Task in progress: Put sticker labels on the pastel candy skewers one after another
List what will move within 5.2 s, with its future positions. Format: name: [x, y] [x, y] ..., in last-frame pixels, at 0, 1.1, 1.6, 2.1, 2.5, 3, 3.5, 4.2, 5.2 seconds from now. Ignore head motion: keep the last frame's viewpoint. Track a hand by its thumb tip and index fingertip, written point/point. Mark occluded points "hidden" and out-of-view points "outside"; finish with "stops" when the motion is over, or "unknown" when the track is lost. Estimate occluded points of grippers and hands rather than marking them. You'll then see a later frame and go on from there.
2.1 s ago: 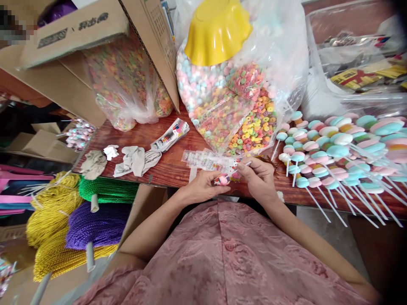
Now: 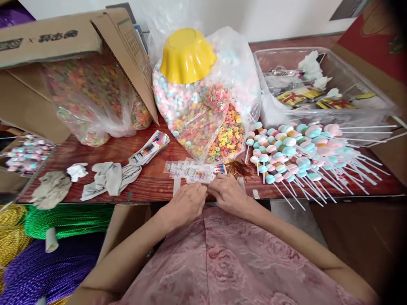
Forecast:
pastel candy skewer: hidden [202, 189] [225, 180] [221, 176] [213, 178] [208, 179] [209, 180] [208, 207] [201, 216]
clear printed candy wrapper: hidden [196, 201] [217, 189] [214, 186] [207, 187] [204, 192] [204, 188] [197, 210] [192, 214]
gold twist tie: hidden hidden [235, 176] [232, 170] [227, 169] [210, 167] [214, 169] [220, 195] [210, 199]
left hand: [207, 195]/[205, 201] [208, 181]/[208, 187] [237, 174]/[232, 182] [231, 167]/[225, 176] [220, 168]/[216, 178] [214, 172]/[211, 181] [214, 170]/[209, 183] [217, 207]/[218, 208] [214, 226]/[212, 223]
right hand: [210, 189]/[211, 193] [241, 171]/[240, 174] [236, 174]/[237, 177] [240, 169]/[233, 167] [232, 175]/[233, 178] [220, 173]/[207, 169] [217, 177]/[219, 171] [229, 205]/[217, 208] [222, 218]/[212, 216]

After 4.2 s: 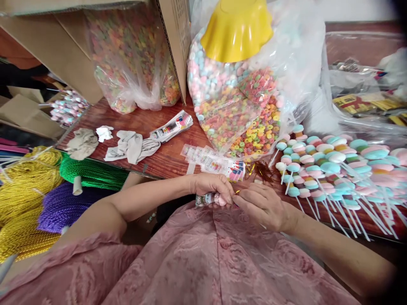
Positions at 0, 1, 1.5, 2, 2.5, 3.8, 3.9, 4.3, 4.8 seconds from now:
pastel candy skewer: [221, 200] [213, 207] [214, 196] [225, 186] [231, 172] [215, 206] [218, 205] [230, 168] [227, 152]
clear printed candy wrapper: [209, 200] [204, 203] [207, 191] [214, 194] [229, 180] [204, 203] [204, 201] [228, 167] [224, 141]
gold twist tie: [237, 192] [226, 193] [220, 194] [239, 180] [230, 168] hidden hidden [236, 172] [234, 168]
left hand: [231, 204]/[231, 205] [226, 221]/[222, 217] [213, 211]/[210, 205] [236, 185]/[237, 181] [235, 175]/[231, 184] [228, 215]/[220, 217] [226, 220]/[218, 215] [232, 189]/[230, 179] [219, 146]/[229, 153]
right hand: [245, 205]/[231, 204] [235, 216]/[224, 211] [232, 206]/[226, 205] [241, 181]/[238, 184] [237, 174]/[233, 177] [232, 207]/[227, 205] [231, 206]/[229, 207] [241, 166]/[240, 172] [237, 167]/[232, 171]

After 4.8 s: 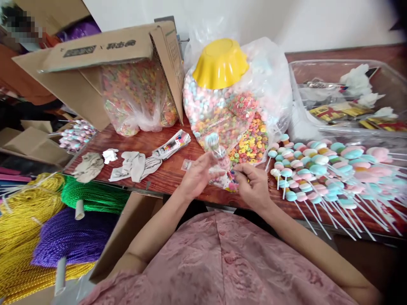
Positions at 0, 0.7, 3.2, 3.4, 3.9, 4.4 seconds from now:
pastel candy skewer: [222, 163] [225, 178] hidden hidden hidden hidden
clear printed candy wrapper: [218, 153] [228, 186] hidden hidden hidden hidden
gold twist tie: [230, 176] [223, 169] hidden hidden hidden hidden
pastel candy skewer: hidden hidden [305, 170] [254, 177] stops
left hand: [214, 158]/[223, 164] [221, 171]/[227, 167] [216, 173]/[217, 176] [217, 173]/[218, 176] [218, 174]/[219, 177] [223, 180]/[228, 173]
right hand: [233, 175]/[229, 180] [230, 172]/[227, 177] [327, 169]/[325, 165] [272, 181]/[271, 179] [264, 176]/[263, 176] [267, 176]/[265, 175]

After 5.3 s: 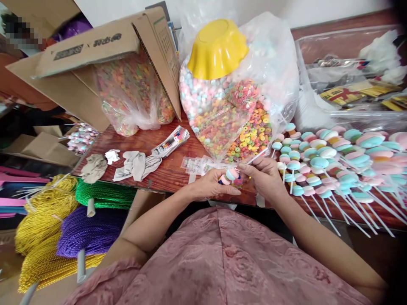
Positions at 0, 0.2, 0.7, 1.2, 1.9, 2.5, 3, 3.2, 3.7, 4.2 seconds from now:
pastel candy skewer: [233, 174] [237, 172] [233, 178] [229, 180] [222, 179] [214, 181] [211, 178] [217, 186] [213, 201] hidden
clear printed candy wrapper: [223, 180] [225, 180] [223, 186] [222, 186] [222, 179] [208, 189] [208, 188] [211, 195] [207, 206] hidden
left hand: [243, 194]/[242, 185] [238, 200]/[240, 177] [240, 200]/[241, 169] [230, 207]/[234, 177] [236, 194]/[228, 186] [227, 187]/[229, 172] [221, 170]/[221, 166] [226, 174]/[225, 179] [228, 196]/[216, 203] [222, 199]/[222, 203]
right hand: [238, 165]/[240, 171] [242, 161]/[248, 168] [235, 166]/[239, 174] [233, 165]/[240, 176] [228, 158]/[240, 168] [226, 165]/[231, 177] [218, 176]/[221, 172] [222, 175]/[227, 185] [229, 192]/[216, 187] [226, 199]/[232, 210]

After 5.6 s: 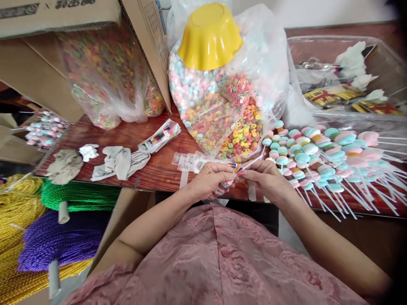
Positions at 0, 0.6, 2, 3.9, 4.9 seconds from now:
pastel candy skewer: [226, 183] [218, 177] [218, 174] [208, 166] [164, 190]
clear printed candy wrapper: [221, 188] [216, 180] [217, 175] [207, 153] [167, 177]
gold twist tie: [237, 168] [224, 172] [222, 163] [214, 182] [163, 205]
left hand: [237, 177]/[236, 179] [224, 178]/[222, 185] [222, 167]/[222, 176] unknown
right hand: [240, 172]/[238, 174] [228, 173]/[227, 173] [221, 173]/[224, 173] [210, 179]/[213, 187] [164, 204]/[166, 214]

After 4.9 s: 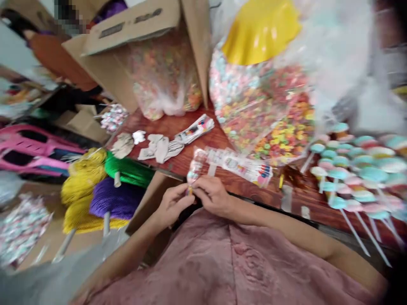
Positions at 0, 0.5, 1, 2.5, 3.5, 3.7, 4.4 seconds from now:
pastel candy skewer: hidden hidden hidden [343, 176] [293, 182] [304, 179] [284, 173]
clear printed candy wrapper: [245, 168] [245, 168] [245, 168] [245, 166] [248, 171] [249, 172] [256, 172]
left hand: [194, 195]/[197, 199] [188, 196]/[194, 197] [190, 193]/[196, 185] [241, 165]/[238, 169] [245, 172]/[240, 174] [245, 172]/[241, 175] [255, 181]/[258, 171]
right hand: [191, 189]/[192, 198] [186, 194]/[192, 198] [225, 181]/[218, 185] [385, 192]/[376, 184] [319, 190]/[317, 185] [328, 193]/[323, 188] [314, 180]/[306, 178]

